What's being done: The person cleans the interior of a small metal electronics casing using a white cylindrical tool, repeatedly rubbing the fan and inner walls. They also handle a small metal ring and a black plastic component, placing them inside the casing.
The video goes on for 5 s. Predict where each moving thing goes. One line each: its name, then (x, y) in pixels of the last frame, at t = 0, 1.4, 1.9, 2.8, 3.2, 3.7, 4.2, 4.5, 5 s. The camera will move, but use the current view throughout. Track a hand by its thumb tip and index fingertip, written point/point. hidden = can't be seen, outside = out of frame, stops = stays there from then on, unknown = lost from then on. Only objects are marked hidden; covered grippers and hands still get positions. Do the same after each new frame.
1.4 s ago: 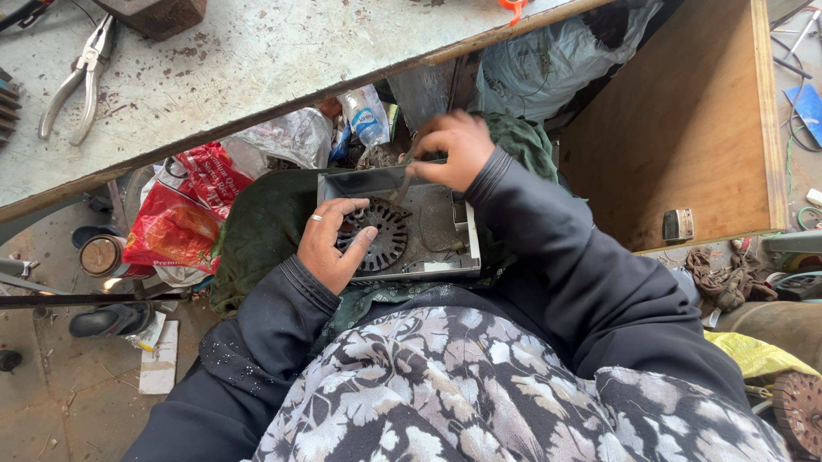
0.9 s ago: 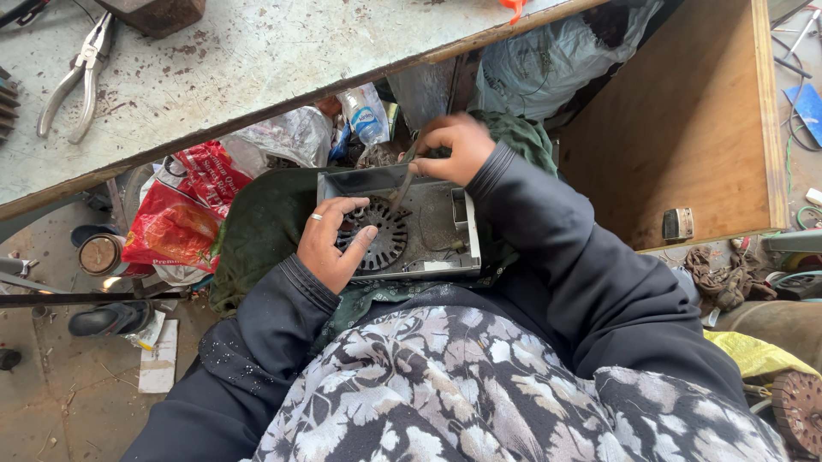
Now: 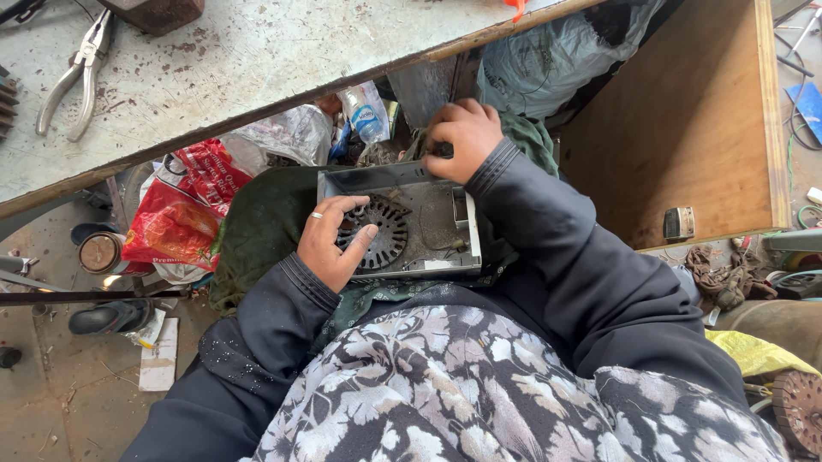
thin whitish stick tool: (414, 149) hidden hidden (382, 167) (381, 168) (365, 215) (353, 214) (376, 189) (383, 162)
left hand: (371, 230)/(362, 203) (369, 229)/(361, 201) (369, 230)/(360, 201) (368, 232)/(359, 202) (367, 231)/(359, 202) (368, 231)/(357, 202) (362, 221)/(353, 208) (348, 213)/(340, 201) (351, 213)/(339, 187)
right hand: (432, 163)/(438, 153) (389, 173)/(400, 165) (388, 171)/(395, 163) (389, 169)/(395, 157) (388, 164)/(396, 155) (368, 220)/(374, 210) (377, 239)/(372, 202) (384, 187)/(383, 177) (382, 180)/(385, 166)

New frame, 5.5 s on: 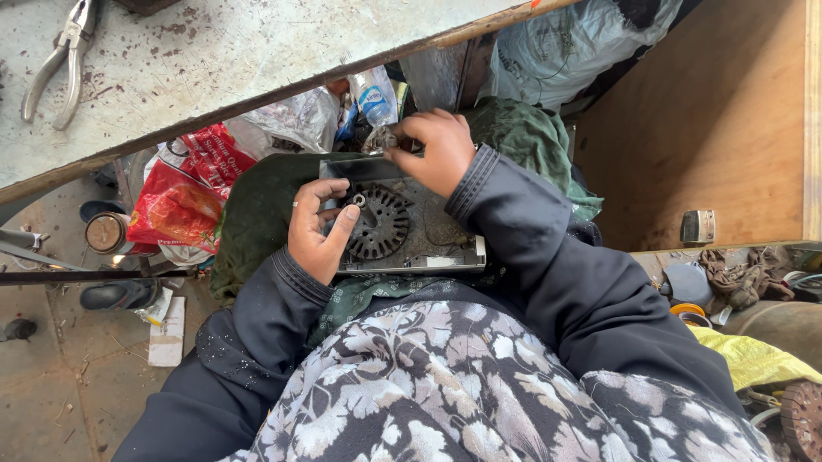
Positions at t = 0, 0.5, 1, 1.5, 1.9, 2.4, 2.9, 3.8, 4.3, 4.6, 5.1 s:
right hand: (392, 153)/(401, 137) (383, 174)/(389, 161) (383, 166)/(391, 152) (383, 179)/(394, 171) (385, 170)/(397, 165) (394, 148)/(400, 134) (391, 170)/(398, 163) (395, 155)/(395, 145) (391, 164)/(394, 160) (389, 166)/(392, 159) (388, 149)/(399, 143)

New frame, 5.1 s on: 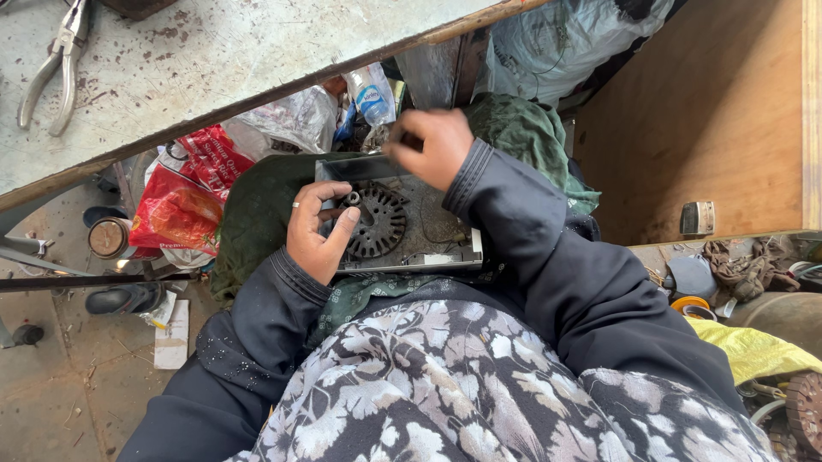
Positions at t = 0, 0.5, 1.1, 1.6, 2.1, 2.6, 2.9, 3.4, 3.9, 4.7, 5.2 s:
thin whitish stick tool: (388, 148) (389, 148) (388, 183) (385, 174) (382, 179) (379, 184) (380, 184) (376, 188) (375, 187) (373, 187) (379, 176)
right hand: (387, 146)/(399, 140) (388, 152)/(401, 142) (379, 173)/(387, 166) (381, 171)/(387, 163) (387, 177)/(389, 169) (388, 179)/(386, 172) (388, 174)/(384, 165) (384, 186)/(379, 179) (382, 184)/(379, 175) (382, 186)/(379, 178) (388, 176)/(386, 166)

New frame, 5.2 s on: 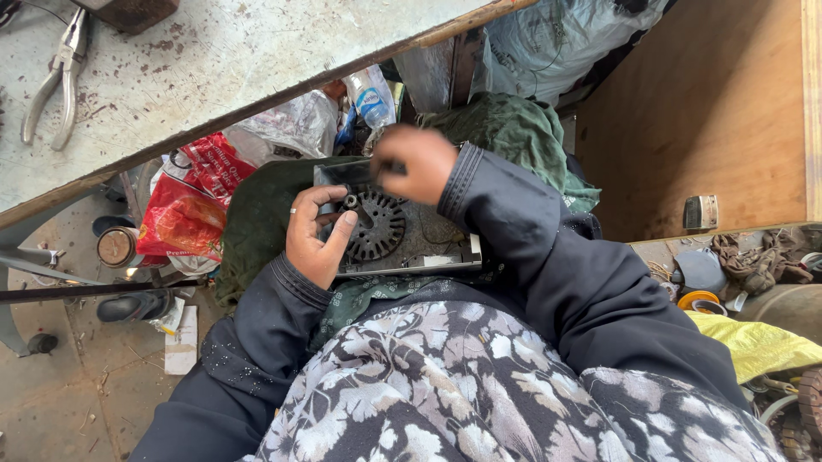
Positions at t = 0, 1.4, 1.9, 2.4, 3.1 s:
right hand: (384, 179)/(382, 170) (378, 172)/(378, 161) (375, 168)/(377, 160) (380, 160)/(377, 155) (379, 155)/(375, 150)

